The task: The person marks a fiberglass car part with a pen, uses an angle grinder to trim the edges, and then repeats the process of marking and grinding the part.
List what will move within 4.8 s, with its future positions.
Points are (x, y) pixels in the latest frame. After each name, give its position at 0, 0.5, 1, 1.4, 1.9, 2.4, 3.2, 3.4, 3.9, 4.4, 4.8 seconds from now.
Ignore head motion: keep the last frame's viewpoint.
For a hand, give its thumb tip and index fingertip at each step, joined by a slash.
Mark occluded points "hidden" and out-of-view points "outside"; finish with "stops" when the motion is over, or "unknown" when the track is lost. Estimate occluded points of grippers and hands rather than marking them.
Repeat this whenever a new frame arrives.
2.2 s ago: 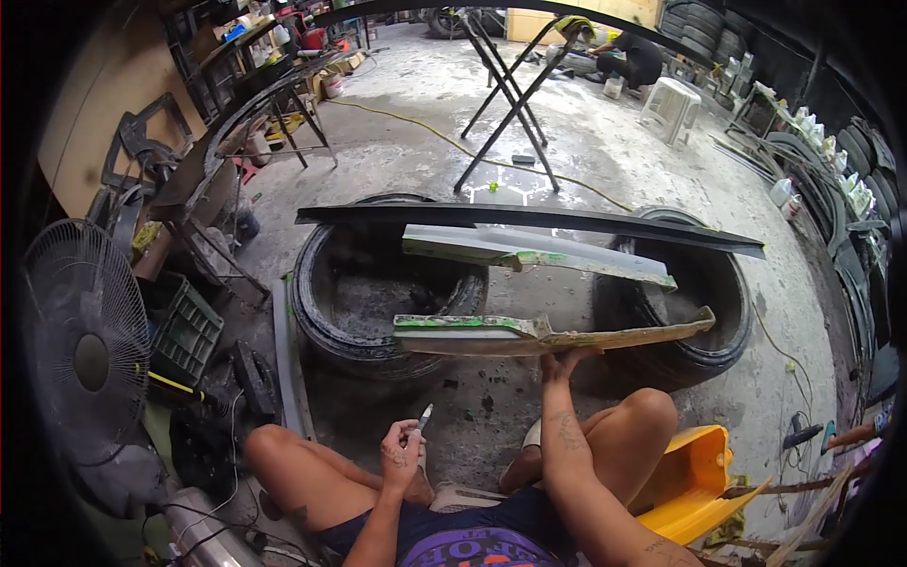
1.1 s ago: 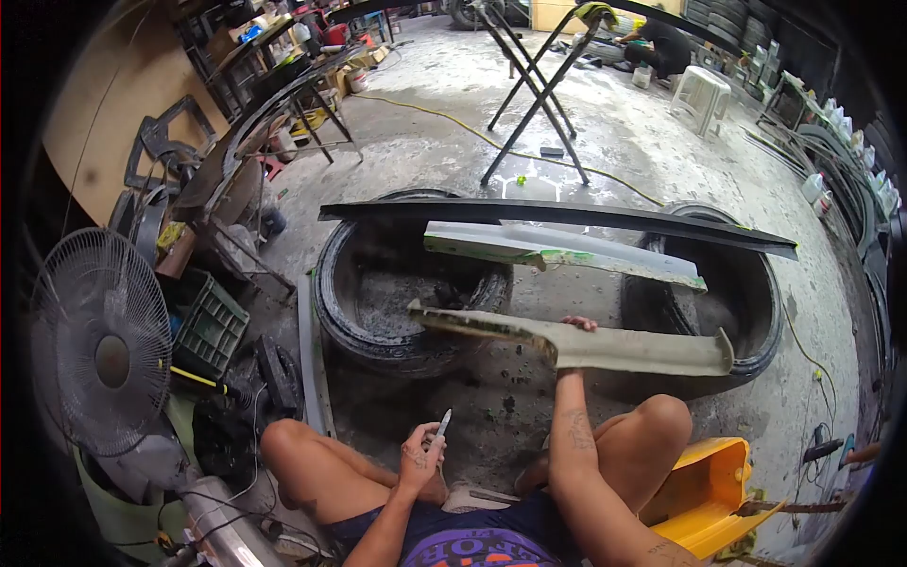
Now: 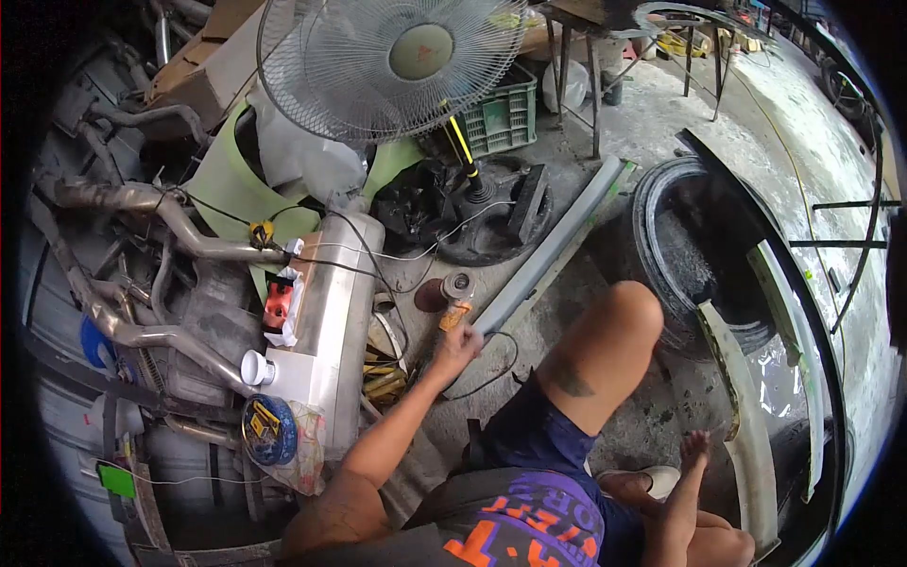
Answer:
orange angle grinder: (453, 315) (453, 315) (453, 315) (456, 312) (451, 297) (619, 141) (770, 314) (771, 347) (784, 346) (781, 369) (738, 397)
left hand: (481, 339)/(478, 339) (490, 400)/(486, 401) (459, 346)/(450, 335) (463, 323)/(447, 312) (456, 312)/(449, 306) (635, 176)/(623, 141) (780, 348)/(775, 312) (794, 354)/(803, 350) (798, 368)/(803, 343) (568, 140)/(556, 111) (273, 57)/(267, 50)
right hand: (712, 439)/(704, 432) (687, 436)/(683, 437) (683, 438)/(680, 441) (678, 439)/(679, 440) (689, 417)/(693, 410) (686, 363)/(700, 322) (701, 380)/(736, 347) (713, 410)/(717, 362) (724, 384)/(732, 385) (719, 408)/(732, 402) (687, 437)/(706, 425)

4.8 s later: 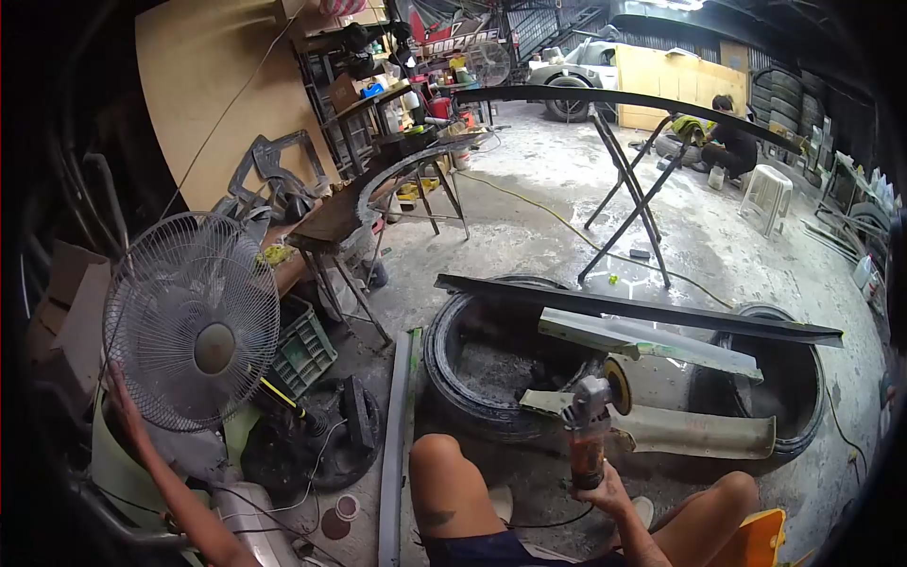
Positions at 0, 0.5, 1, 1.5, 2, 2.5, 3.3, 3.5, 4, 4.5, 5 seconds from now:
beige fiberglass car part with green-taped edge: (643, 431) (643, 431) (643, 431) (643, 431) (643, 431) (643, 431) (643, 431) (643, 431) (643, 431) (647, 420) (649, 411)
orange angle grinder: (588, 437) (592, 427) (608, 423) (610, 424) (597, 404) (538, 374) (541, 378) (542, 374) (539, 376) (561, 395) (573, 396)
electric fan with wire cage: (214, 347) (241, 301) (234, 314) (229, 324) stops
left hand: (118, 374)/(110, 363) (178, 324)/(151, 329) (150, 352)/(134, 343) (127, 385)/(110, 374) (613, 438)/(610, 418) (559, 387)/(554, 380) (565, 400)/(554, 385) (561, 389)/(549, 379) (555, 394)/(544, 378) (566, 416)/(556, 399) (575, 418)/(564, 396)
right hand: (572, 492)/(581, 472) (570, 493)/(578, 474) (582, 484)/(592, 468) (581, 485)/(592, 469) (569, 478)/(572, 461) (526, 435)/(546, 417) (527, 433)/(545, 409) (523, 429)/(540, 404) (608, 467)/(629, 424) (646, 445)/(639, 414) (650, 428)/(650, 413)

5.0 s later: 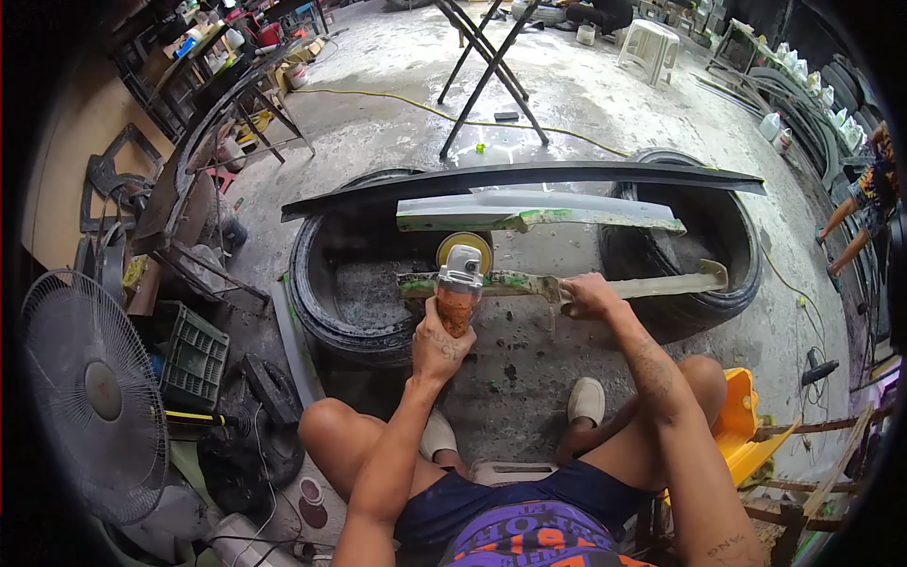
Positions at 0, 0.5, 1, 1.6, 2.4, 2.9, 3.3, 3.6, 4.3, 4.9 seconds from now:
orange angle grinder: (456, 301) (479, 288) (472, 291) (476, 290) (474, 286) stops
left hand: (468, 327)/(445, 305) (489, 317)/(466, 294) (481, 320)/(459, 298) (483, 319)/(462, 297) (481, 317)/(458, 292) stops
right hand: (568, 308)/(562, 289) (555, 307)/(563, 288) (554, 305)/(564, 288) (553, 304)/(564, 290) (552, 305)/(564, 289) (571, 291)/(566, 285) (552, 304)/(562, 285) (566, 292)/(563, 286) (552, 303)/(562, 285) (568, 288)/(564, 284)

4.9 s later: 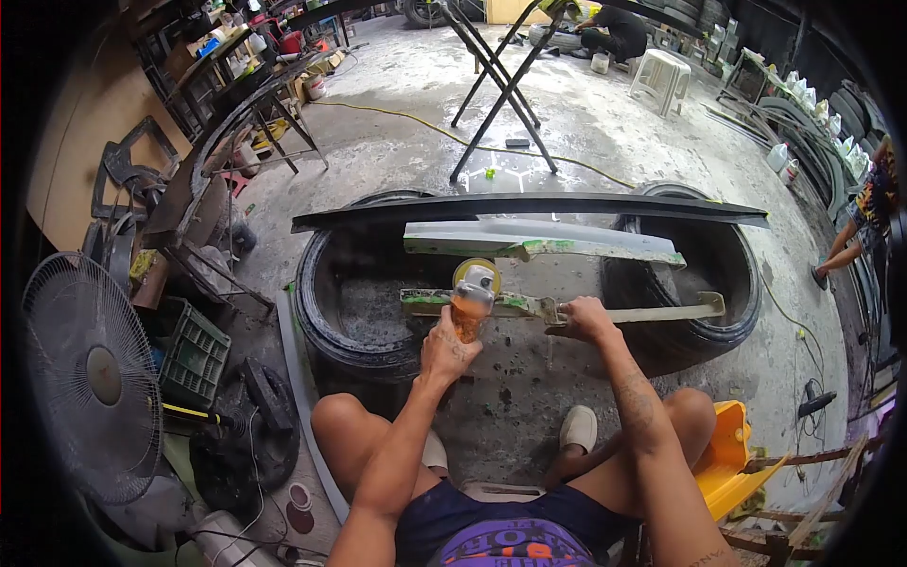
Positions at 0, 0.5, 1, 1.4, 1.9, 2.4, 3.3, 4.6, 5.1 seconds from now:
orange angle grinder: (469, 308) (466, 305) (468, 305) (475, 307) (468, 302) (461, 307) (465, 306) (456, 306) (449, 305)
left hand: (477, 343)/(456, 315) (473, 339)/(451, 313) (477, 340)/(453, 313) (478, 340)/(455, 313) (478, 338)/(455, 312) (469, 342)/(446, 315) (474, 341)/(452, 314) (465, 338)/(442, 314) (459, 338)/(436, 315)
right hand: (566, 317)/(562, 314) (568, 320)/(558, 313) (550, 330)/(561, 316) stops

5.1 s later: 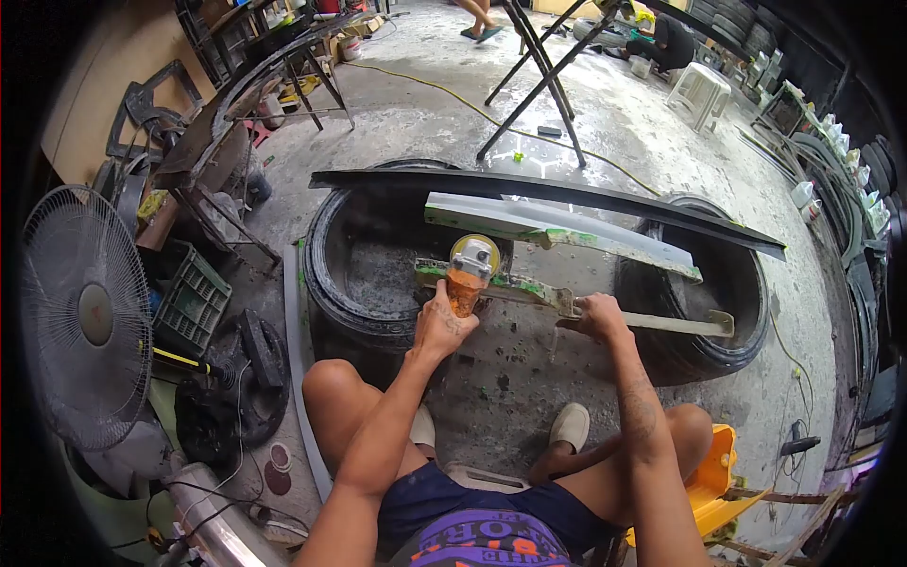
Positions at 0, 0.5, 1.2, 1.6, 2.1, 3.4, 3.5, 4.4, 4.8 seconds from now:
orange angle grinder: (466, 281) (472, 286) (470, 283) (474, 283) (472, 284) (473, 286) (466, 283) (484, 291) (490, 291)
left hand: (472, 317)/(450, 289) (477, 323)/(455, 293) (474, 319)/(453, 292) (478, 319)/(456, 291) (477, 321)/(455, 292) (478, 322)/(455, 294) (475, 319)/(451, 290) (488, 329)/(465, 295) (491, 328)/(470, 298)

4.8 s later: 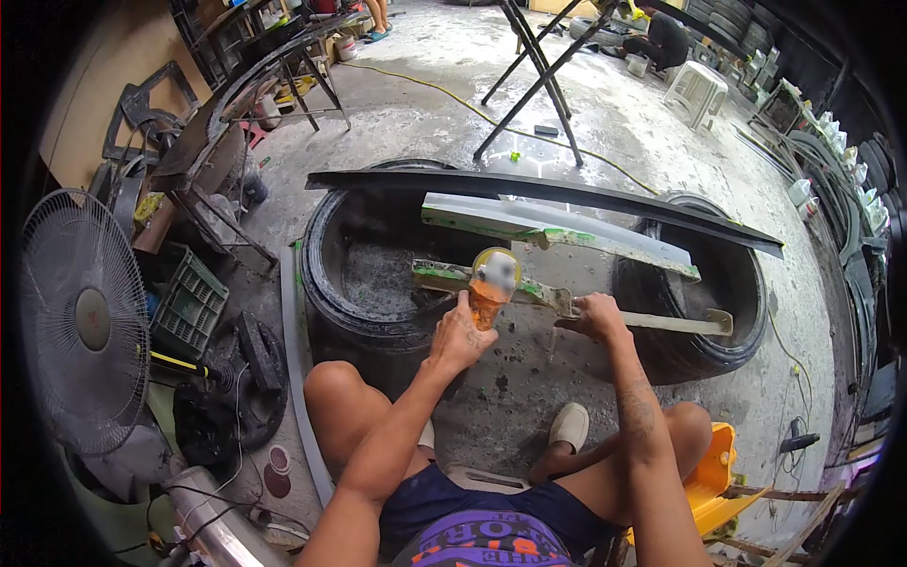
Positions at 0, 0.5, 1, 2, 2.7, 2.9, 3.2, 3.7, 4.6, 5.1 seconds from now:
orange angle grinder: (489, 292) (477, 286) (456, 284) (465, 288) (462, 284) (464, 284) (446, 279) (452, 282) (448, 279) (440, 282)
left hand: (491, 329)/(469, 300) (482, 323)/(459, 294) (462, 319)/(437, 292) (469, 323)/(445, 294) (469, 321)/(445, 294) (470, 320)/(445, 293) (456, 315)/(430, 289) (460, 319)/(436, 292) (457, 315)/(430, 288) (449, 318)/(423, 291)

